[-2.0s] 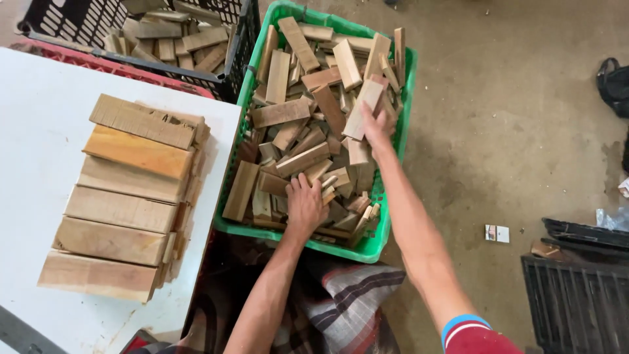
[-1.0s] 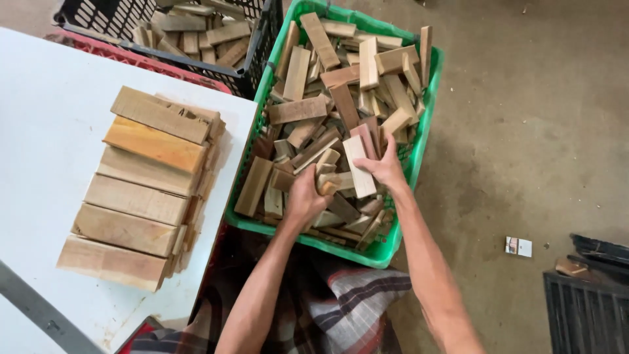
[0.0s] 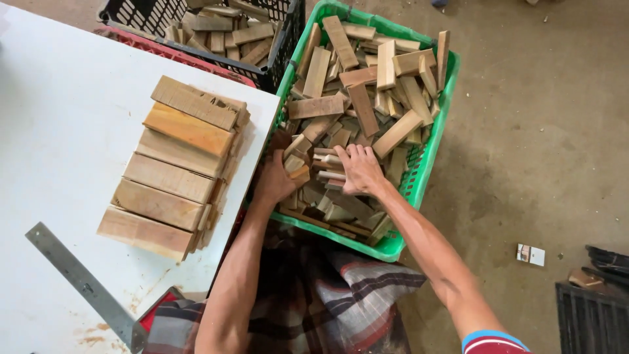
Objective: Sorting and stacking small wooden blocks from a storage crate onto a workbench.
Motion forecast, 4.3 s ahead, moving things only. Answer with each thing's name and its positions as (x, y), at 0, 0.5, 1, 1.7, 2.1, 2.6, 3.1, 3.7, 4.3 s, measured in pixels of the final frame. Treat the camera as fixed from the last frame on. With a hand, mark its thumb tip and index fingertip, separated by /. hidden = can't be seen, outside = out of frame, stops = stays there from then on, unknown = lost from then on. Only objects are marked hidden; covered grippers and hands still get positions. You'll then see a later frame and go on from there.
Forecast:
bunch of pale and reddish wooden blocks: (332, 168) (396, 147) (372, 134) (362, 164) (356, 159) (374, 166) (325, 188) outside outside
bunch of tan wooden blocks: (296, 162) (329, 119) (335, 115) (333, 121) (342, 123) (349, 138) (186, 222) outside outside
left hand: (307, 180)/(287, 152) (341, 143)/(309, 94) (342, 134)/(316, 104) (342, 148)/(315, 114) (350, 149)/(324, 123) (360, 150)/(347, 134) (226, 289)/(186, 187) outside outside
right hand: (350, 186)/(338, 147) (386, 139)/(408, 127) (350, 142)/(396, 124) (346, 161)/(385, 133) (350, 159)/(395, 140) (363, 158)/(385, 144) (317, 189)/(323, 150) outside outside

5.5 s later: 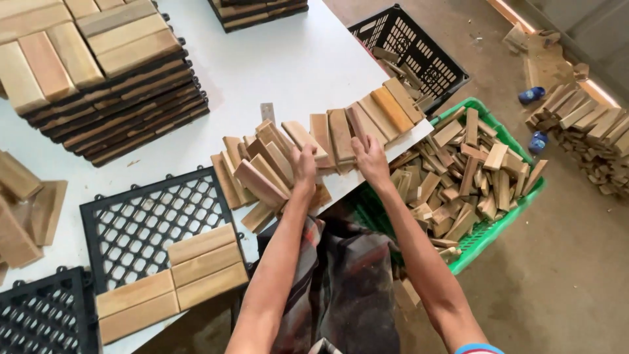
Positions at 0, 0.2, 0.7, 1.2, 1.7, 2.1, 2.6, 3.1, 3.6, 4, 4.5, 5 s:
light brown wooden block: (305, 141) (329, 131) (325, 118) (374, 102) (361, 108) (360, 106) (367, 117) (367, 117) (367, 117) (367, 117) hidden hidden
reddish wooden block: (358, 126) (351, 127) (346, 120) stops
pinkish-brown wooden block: (259, 184) (259, 184) (259, 184) (259, 184) (259, 184) (259, 184) (251, 178) (240, 172) (328, 124) (331, 127) (338, 122) (348, 115)
tan wooden block: (271, 176) (271, 176) (271, 176) (271, 176) (271, 176) (271, 176) (264, 173) (256, 171) (300, 164) (317, 143) (352, 107) (376, 104)
dark reddish-brown wooden block: hidden (266, 160) (266, 160) (266, 160) (266, 160) (266, 160) (266, 160) (278, 154) (291, 147) (301, 142) (336, 115) (324, 120)
left hand: (314, 144)/(302, 143) (349, 142)/(339, 142) (339, 129)/(326, 129) (359, 140)/(344, 115) (357, 150)/(341, 117) (353, 152)/(343, 118) (264, 158)/(249, 145) (256, 170)/(225, 172) (290, 139)/(292, 149) (309, 126)/(309, 136) (344, 96)/(335, 107) (331, 103)/(321, 113)
right hand: (347, 138)/(359, 137) (348, 139)/(365, 131) (357, 121)/(358, 113) (389, 106)/(389, 98) (365, 126)/(371, 112) (351, 126)/(359, 115) (268, 188)/(281, 150) (252, 185)/(261, 163) (325, 141)/(336, 128) (330, 143)/(336, 131) (356, 123)/(348, 116) (379, 113)/(387, 98)

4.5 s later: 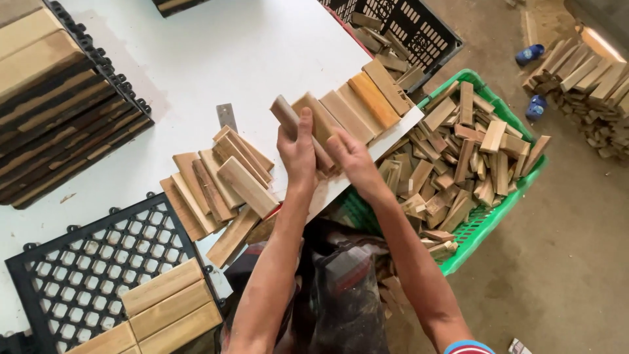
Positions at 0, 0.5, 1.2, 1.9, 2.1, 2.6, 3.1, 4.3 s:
tan wooden block: (319, 120) (353, 101) (356, 111) (356, 111) (356, 111) (356, 111) (356, 111) hidden
dark reddish-brown wooden block: (300, 132) (286, 139) (312, 126) (297, 136) stops
pale wooden block: (248, 187) (248, 187) (248, 187) (248, 187) (248, 187) (261, 159) (319, 122) (322, 127)
left hand: (307, 109)/(299, 119) (292, 117)/(283, 127) (264, 116)/(280, 113) (286, 135)/(292, 129) (248, 127)/(243, 116) (226, 172)/(217, 161) (265, 170)/(226, 145) (322, 128)/(290, 130)
right hand: (326, 141)/(316, 131) (357, 112)/(366, 92) (320, 130)/(317, 108) (296, 153)/(311, 124) (279, 173)/(284, 142) (267, 181)/(269, 153) (303, 145)/(325, 115) (335, 124)/(354, 103)

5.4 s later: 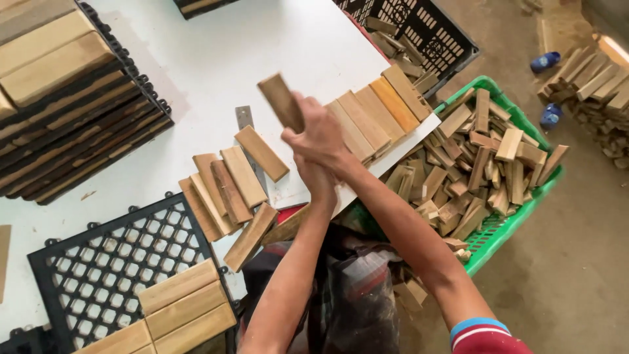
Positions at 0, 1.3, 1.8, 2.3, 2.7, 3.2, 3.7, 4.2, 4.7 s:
brown wooden block: (282, 103) (380, 110) stops
yellowish wooden block: (261, 152) (249, 129) (393, 86) (387, 86) (391, 85) (407, 83) (408, 88) (405, 90) (400, 93)
left hand: (315, 136)/(300, 131) (335, 150)/(316, 134) (341, 144)/(305, 128) stops
right hand: (282, 133)/(289, 95) (248, 156)/(257, 126) (384, 117)/(397, 92) (383, 101)/(391, 83) (395, 98)/(393, 91) (414, 101)/(421, 94) (412, 102)/(418, 87) (374, 87)/(368, 68) (234, 203)/(245, 162)

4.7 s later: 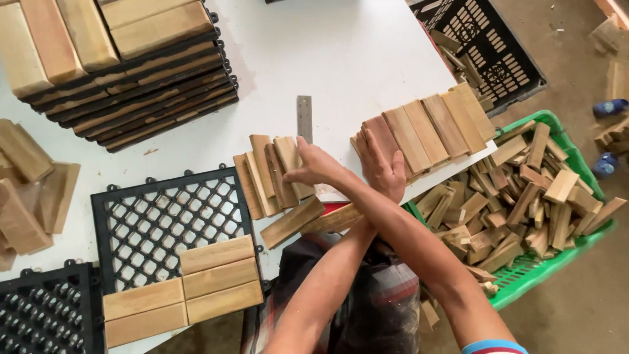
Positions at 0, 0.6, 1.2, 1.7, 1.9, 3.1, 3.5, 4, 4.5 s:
cream wooden block: (292, 165) (484, 101) (469, 100) (476, 109) stops
medium brown wooden block: (292, 221) (292, 221) (292, 221) (292, 221) (298, 213) (382, 160) (382, 148) (391, 158) (391, 158)
orange-brown wooden block: (332, 218) (332, 218) (332, 218) (332, 218) (319, 222) (409, 157) (402, 135) (417, 140) (417, 140)
brown streaked wooden block: (280, 176) (280, 176) (280, 176) (280, 176) (280, 176) (280, 176) (280, 176) (280, 176) (281, 161)
pale yellow wooden block: (258, 184) (258, 184) (258, 184) (258, 184) (258, 184) (258, 184) (258, 184) (258, 184) (258, 169)
left hand: (399, 151)/(367, 130) (397, 153)/(366, 130) (397, 152)/(365, 129) (305, 169)/(302, 158) (277, 225)/(275, 219) (383, 170)/(374, 168) (388, 165)/(360, 148) (339, 182)/(321, 151) (263, 186)/(251, 166)
right hand: (281, 185)/(297, 149) (471, 119)/(491, 99) (470, 110)/(479, 98) (320, 210)/(313, 194) (331, 234)/(311, 194) (425, 163)/(411, 168) (412, 145)/(415, 131) (337, 178)/(332, 163) (276, 179)/(280, 153)

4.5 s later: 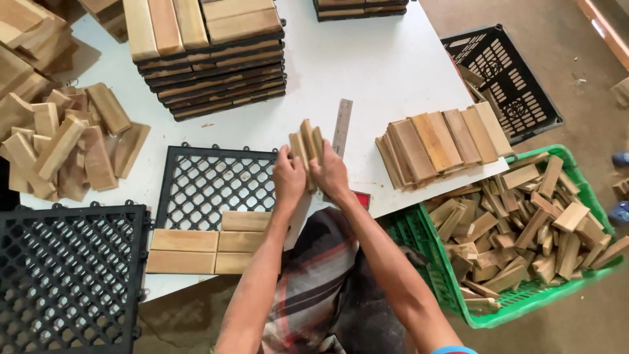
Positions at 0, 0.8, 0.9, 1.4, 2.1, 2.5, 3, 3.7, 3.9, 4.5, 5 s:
brown streaked wooden block: (318, 146) (361, 170) (366, 172) (436, 147) (458, 127) stops
golden-brown wooden block: (309, 141) (335, 163) (340, 163) (406, 155) (427, 148) (468, 124) (465, 124) (474, 126) hidden hidden hidden
pale yellow wooden block: (298, 150) (320, 171) (325, 170) (387, 166) (408, 164) (415, 166) (416, 168) (425, 146) (467, 131) (486, 124) (495, 120)
left hand: (302, 162)/(293, 146) (342, 158)/(328, 147) (347, 160)/(334, 147) (416, 151)/(397, 145) (425, 140)/(411, 139) (438, 145)/(420, 143) (429, 144)/(417, 149) (404, 138)/(406, 130) (428, 148)/(422, 131) (424, 148)/(419, 133) (425, 147)/(428, 128)
right hand: (312, 160)/(318, 139) (362, 167)/(362, 151) (371, 165)/(368, 152) (413, 160)/(440, 136) (446, 139)/(460, 125) (446, 146)/(473, 126) (462, 142)/(478, 122) (423, 170)/(439, 147) (448, 151)/(470, 134) (476, 139)/(486, 131) (512, 129)/(505, 122)

